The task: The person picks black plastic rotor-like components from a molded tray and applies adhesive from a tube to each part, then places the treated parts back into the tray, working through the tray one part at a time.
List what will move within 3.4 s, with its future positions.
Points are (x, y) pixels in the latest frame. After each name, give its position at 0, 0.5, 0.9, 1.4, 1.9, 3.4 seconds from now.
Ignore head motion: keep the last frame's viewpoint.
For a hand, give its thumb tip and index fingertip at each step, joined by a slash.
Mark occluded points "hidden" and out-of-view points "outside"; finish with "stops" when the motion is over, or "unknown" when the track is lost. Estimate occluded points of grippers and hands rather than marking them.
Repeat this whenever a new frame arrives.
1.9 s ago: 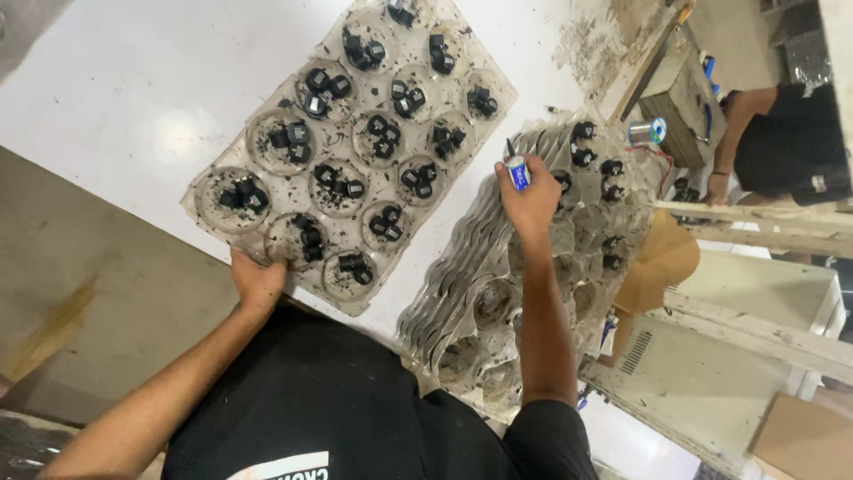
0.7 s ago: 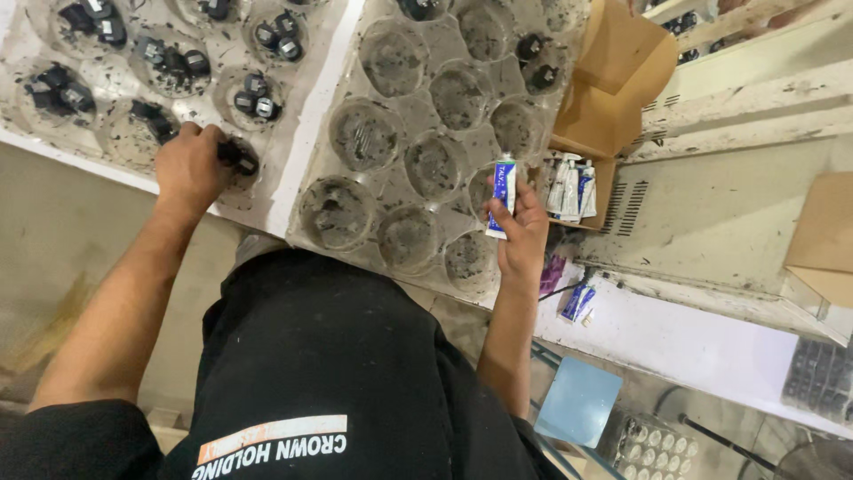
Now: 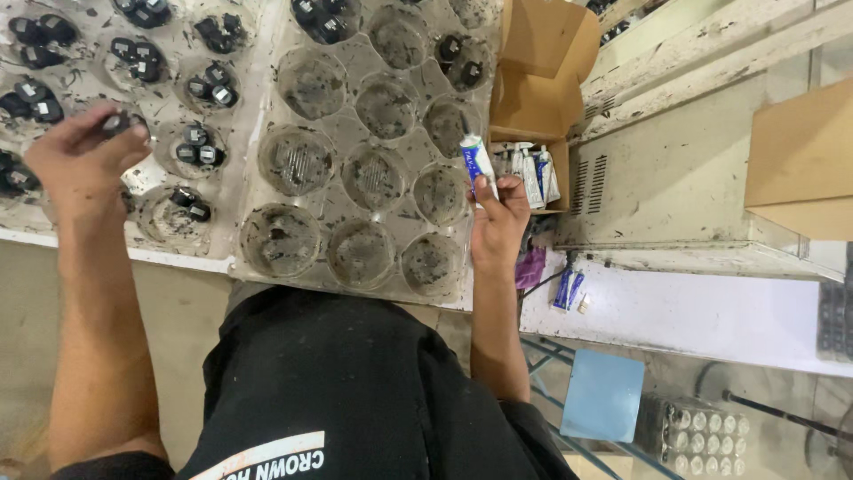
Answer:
white and blue adhesive tube: (478, 165) (458, 168) (450, 178) (431, 179) (430, 178) (446, 186)
black plastic rotor part: (120, 124) (366, 104) (367, 110) (364, 116) (362, 120) (384, 149)
left hand: (140, 134)/(115, 107) (368, 130)/(372, 73) (367, 135)/(372, 77) (358, 141)/(368, 90) (365, 146)/(368, 96) (373, 156)/(393, 135)
right hand: (484, 183)/(499, 186) (466, 187)/(489, 205) (473, 202)/(477, 220) (463, 211)/(456, 218) (463, 210)/(464, 222) (466, 202)/(475, 239)

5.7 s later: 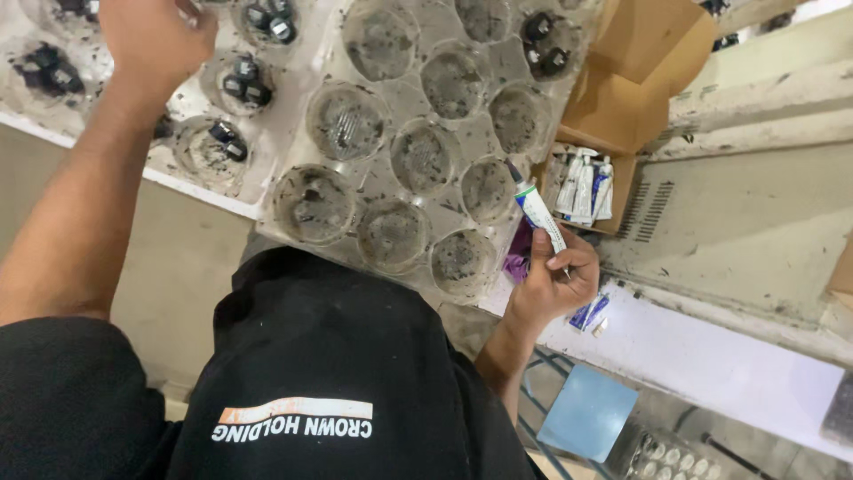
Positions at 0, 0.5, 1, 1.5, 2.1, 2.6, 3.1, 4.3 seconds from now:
white and blue adhesive tube: (538, 216) (485, 198) (486, 190) (512, 102) (522, 119) (516, 124) (513, 127) (514, 131)
black plastic rotor part: (221, 132) (209, 141) (210, 85) (445, 24) (471, 39) (473, 52) (469, 52) (467, 83)
left hand: (215, 44)/(200, 27) (235, 152)/(233, 132) (263, 89)/(239, 61) (447, 48)/outside (454, 57)/(479, 0) (456, 69)/(482, 16) (453, 72)/(476, 20) (451, 74)/(477, 70)
right hand: (541, 230)/(553, 261) (490, 214)/(513, 239) (491, 216)/(518, 234) (519, 128)/(539, 160) (527, 142)/(538, 180) (529, 155)/(535, 190) (530, 165)/(535, 195) (526, 157)/(536, 197)

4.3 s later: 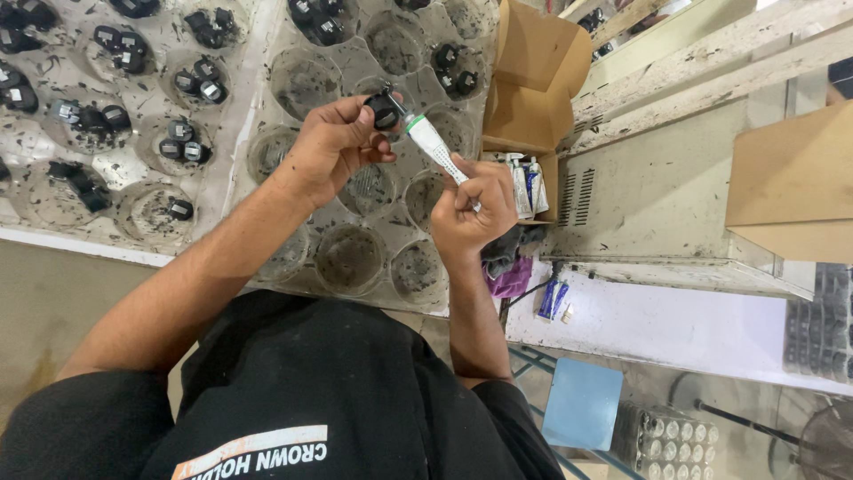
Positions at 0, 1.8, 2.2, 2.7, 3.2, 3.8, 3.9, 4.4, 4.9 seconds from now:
white and blue adhesive tube: (435, 147) (456, 204) (405, 198) (368, 208) (325, 155) (330, 146) (325, 145) (314, 150) (315, 154)
black plastic rotor part: (381, 111) outside stops
black plastic rotor part: (180, 209) (180, 209) (180, 209) (183, 202) (167, 58) (205, 55) (203, 57) (207, 66) (210, 68)
left hand: (371, 108)/(394, 102) (224, 41)/(191, 38) (185, 201)/(182, 189) (216, 214)/(209, 205) (241, 103)/(221, 50) (277, 105)/(272, 49) (276, 104)/(270, 50) (275, 116)/(275, 62) (275, 117)/(275, 65)
right hand: (450, 167)/(465, 200) (462, 219)/(474, 241) (413, 214)/(426, 237) (373, 226)/(390, 246) (338, 178)/(359, 199) (350, 173)/(354, 197) (347, 176)/(348, 197) (340, 185)/(338, 204) (344, 192)/(337, 207)

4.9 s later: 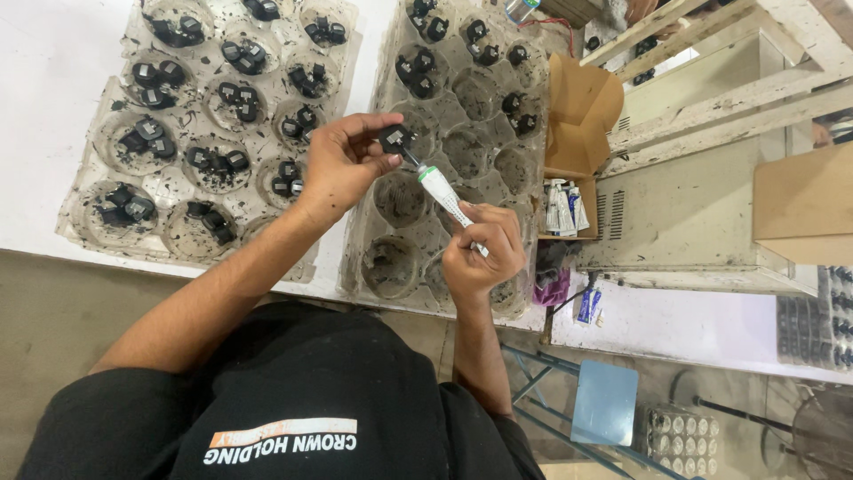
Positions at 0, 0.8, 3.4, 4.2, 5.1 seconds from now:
white and blue adhesive tube: (444, 196) (449, 191) (528, 232) (430, 223) (445, 223)
black plastic rotor part: (395, 139) (403, 159) hidden (518, 58) (518, 58)
left hand: (396, 164)/(399, 123) (395, 164)/(407, 151) (262, 113)/(248, 118) (182, 234)/(186, 220) (269, 171)/(268, 173)
right hand: (463, 226)/(468, 239) (461, 210)/(472, 234) (531, 244)/(544, 261) (438, 236)/(454, 251) (459, 234)/(474, 246)

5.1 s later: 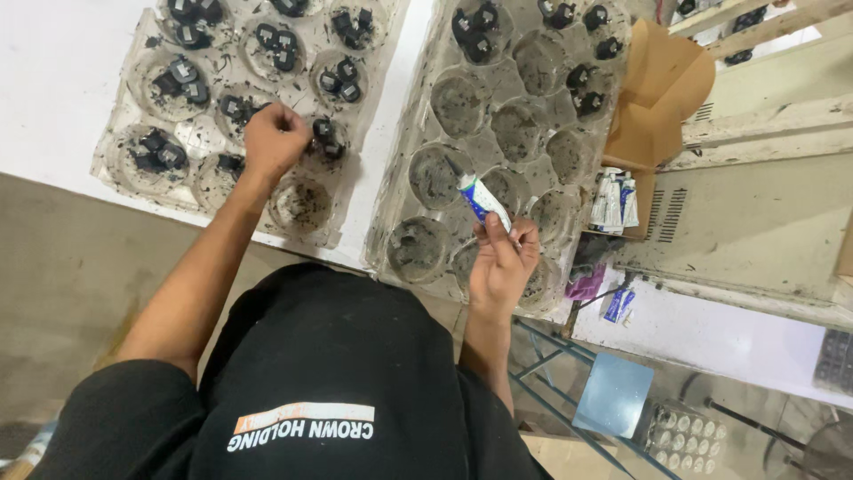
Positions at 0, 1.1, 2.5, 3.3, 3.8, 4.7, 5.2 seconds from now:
white and blue adhesive tube: (485, 204) (506, 145) (485, 152) (496, 162) (499, 164) (594, 251) (594, 241)
black plastic rotor part: (309, 139) (446, 61) (439, 79) (446, 114) (448, 116) hidden hidden
left hand: (303, 122)/(302, 124) (440, 88)/(449, 38) (435, 107)/(445, 59) (433, 117)/(450, 110) (435, 114)/(455, 107) unknown
right hand: (499, 219)/(513, 234) (515, 169)/(531, 195) (505, 186)/(512, 202) (508, 183)/(519, 214) (512, 188)/(527, 216) (592, 266)/(598, 291) (594, 252)/(601, 275)

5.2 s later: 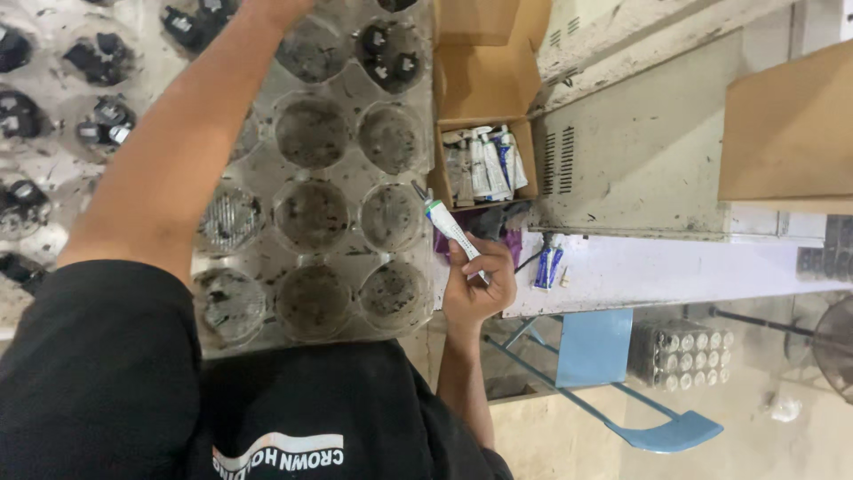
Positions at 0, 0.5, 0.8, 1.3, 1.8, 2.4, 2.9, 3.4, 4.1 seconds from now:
white and blue adhesive tube: (450, 229) (347, 217) (277, 221) (235, 235) (270, 212) (241, 143) (249, 124) (248, 145) (252, 158)
black plastic rotor part: outside outside outside outside outside (64, 69) (157, 70) (134, 84) (149, 99)
right hand: (453, 242)/(467, 266) (359, 232)/(382, 251) (290, 235)/(316, 252) (252, 246)/(276, 266) (288, 227)/(317, 235) (263, 170)/(292, 204) (273, 143)/(290, 171) (269, 165)/(291, 198) (283, 181)/(294, 211)

